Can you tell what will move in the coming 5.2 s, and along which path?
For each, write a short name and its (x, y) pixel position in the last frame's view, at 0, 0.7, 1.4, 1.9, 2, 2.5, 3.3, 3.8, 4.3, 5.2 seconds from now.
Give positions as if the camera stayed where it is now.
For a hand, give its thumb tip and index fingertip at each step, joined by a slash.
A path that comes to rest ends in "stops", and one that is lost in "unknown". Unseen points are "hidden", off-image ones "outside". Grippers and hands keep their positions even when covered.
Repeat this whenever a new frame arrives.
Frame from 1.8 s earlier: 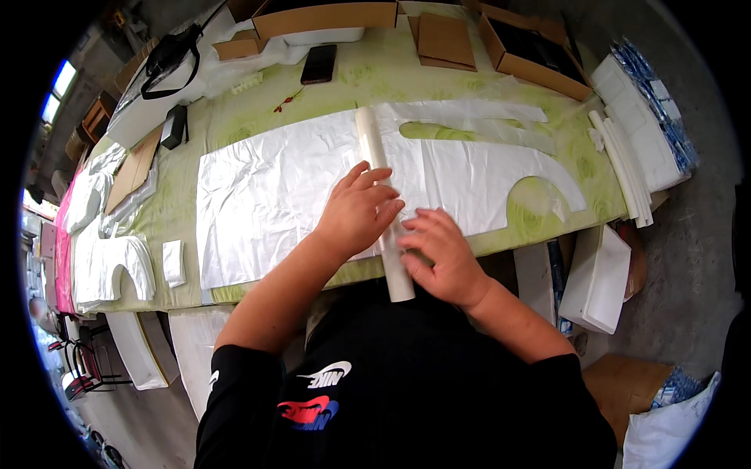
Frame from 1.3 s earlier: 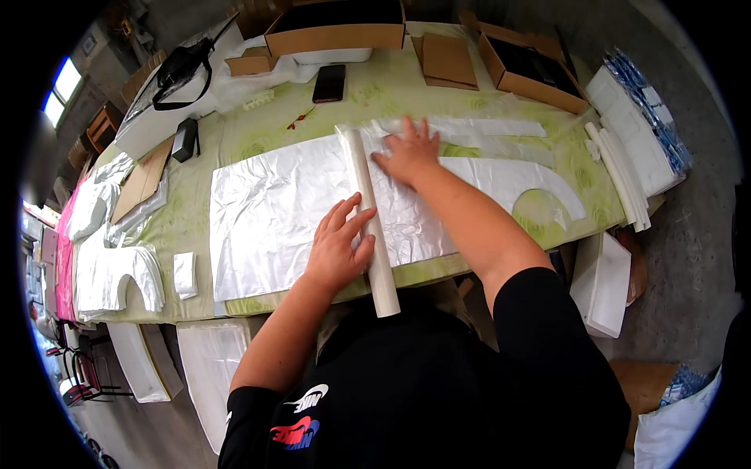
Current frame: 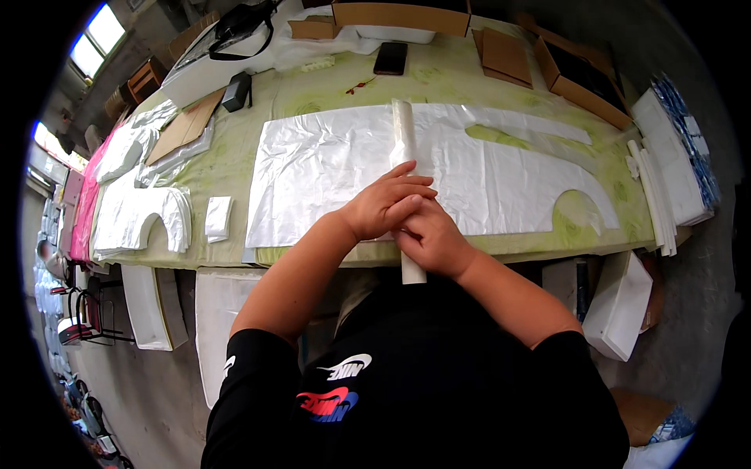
cream plastic tube: (408, 191) (396, 193) (381, 193) (335, 192) (312, 194) (256, 180) (379, 188) (440, 213) (451, 220) (471, 240)
thin white plastic apron: (387, 176) (382, 178) (370, 174) (327, 176) (309, 180) (258, 173) (370, 165) (424, 189) (428, 193) (436, 201)
left hand: (413, 205)/(426, 193) (400, 221)/(406, 202) (380, 200)/(376, 194) (333, 199)/(345, 177) (302, 199)/(316, 174) (285, 200)/(255, 170) (385, 179)/(350, 138) (376, 132)/(363, 116) (395, 136)/(388, 135) (388, 136)/(383, 138)
right hand: (396, 239)/(389, 226) (448, 136)/(472, 111) (396, 268)/(384, 244) (369, 286)/(362, 278) (380, 283)/(374, 275) (388, 280)/(385, 274) (388, 262)/(386, 208) (463, 280)/(456, 230) (475, 286)/(467, 236) (490, 304)/(490, 247)

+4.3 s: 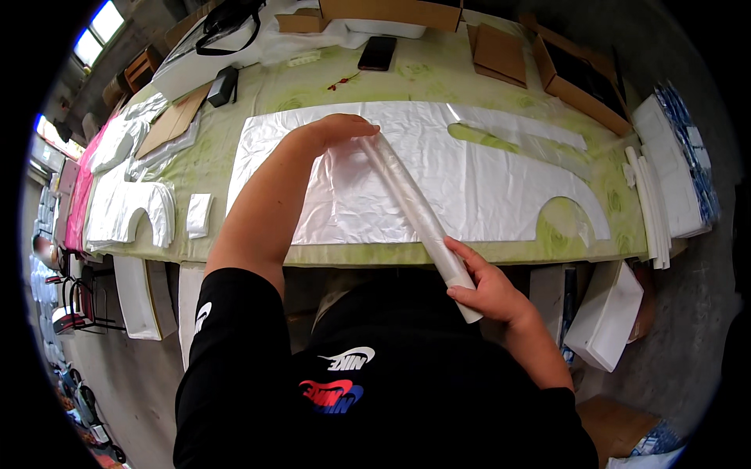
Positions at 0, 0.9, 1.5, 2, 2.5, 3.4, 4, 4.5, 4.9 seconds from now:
cream plastic tube: (426, 225) (444, 247) (495, 332) (516, 289) (436, 191) (471, 160) stops
thin white plastic apron: (407, 195) (416, 203) (416, 205) (421, 206) (421, 229) (422, 223) (421, 235) (418, 204) (421, 198)
left hand: (377, 134)/(372, 133) (371, 134)/(367, 135) (374, 135)/(372, 130) (424, 184)/(430, 153) (407, 270)/(444, 248) (405, 265)/(433, 242) (400, 262)/(412, 211) (409, 241)/(388, 179) (406, 238)/(408, 193)
right hand: (450, 294)/(445, 242) (464, 313)/(470, 254) (516, 395)/(521, 366) (529, 367)/(536, 337) (499, 231)/(496, 200) (452, 260)/(439, 228) (433, 249)/(430, 242) (436, 224)/(442, 219) (437, 220)/(445, 213)

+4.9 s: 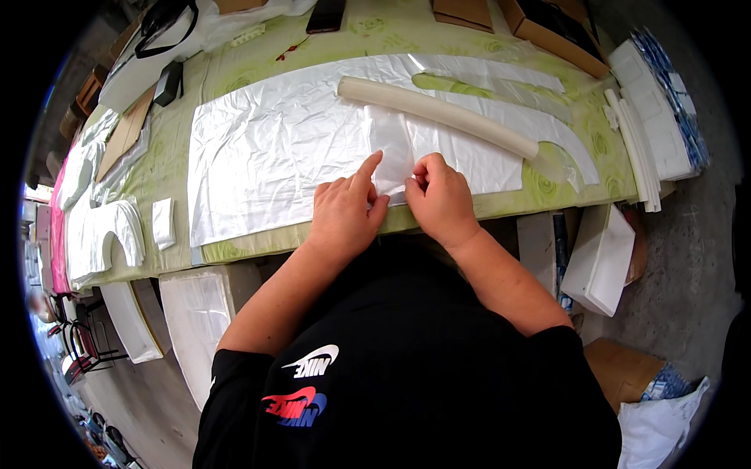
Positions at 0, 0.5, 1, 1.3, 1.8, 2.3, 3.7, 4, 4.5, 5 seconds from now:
thin white plastic apron: (391, 158) (392, 160) (422, 200) (416, 221) (420, 229) (424, 221) (400, 157) (392, 150) (392, 161) (400, 205)
left hand: (381, 204)/(376, 156) (394, 209)/(366, 150) (390, 225)/(401, 200) (385, 219)/(405, 190) (387, 220)/(406, 193) (387, 218)/(402, 184) (374, 184)/(386, 157) (373, 178)/(377, 115) (404, 211)/(399, 143) (392, 250)/(402, 189)
right hand: (412, 180)/(419, 172) (415, 191)/(421, 159) (416, 221)/(414, 168) (411, 234)/(398, 203) (410, 235)/(398, 213) (421, 224)/(421, 213) (403, 184)/(398, 172) (396, 169)/(398, 163) (396, 168)/(403, 161) (414, 234)/(421, 206)

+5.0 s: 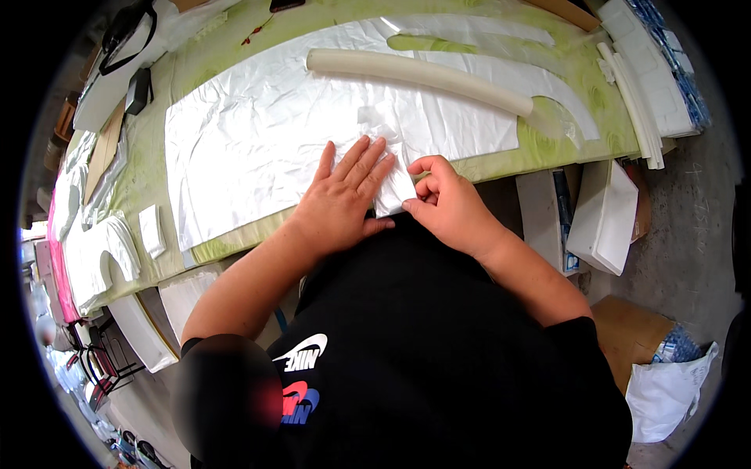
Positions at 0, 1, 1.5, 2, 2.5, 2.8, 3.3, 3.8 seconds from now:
thin white plastic apron: (390, 174) (394, 186) (397, 172) (394, 137) (397, 145) (388, 145) (381, 158) (385, 191)
left hand: (387, 222)/(390, 156) (372, 206)/(391, 165) (364, 171)/(375, 164) (367, 157)/(363, 154) (404, 184)/(394, 131) (381, 170)/(362, 123) (363, 188)/(351, 155) (356, 191)/(354, 168)
right hand: (408, 204)/(412, 173) (419, 200)/(396, 169) (427, 173)/(413, 166) (408, 153)/(420, 153) (406, 156)/(417, 148) (403, 159)/(407, 116) (404, 159)/(405, 129) (413, 196)/(400, 195)

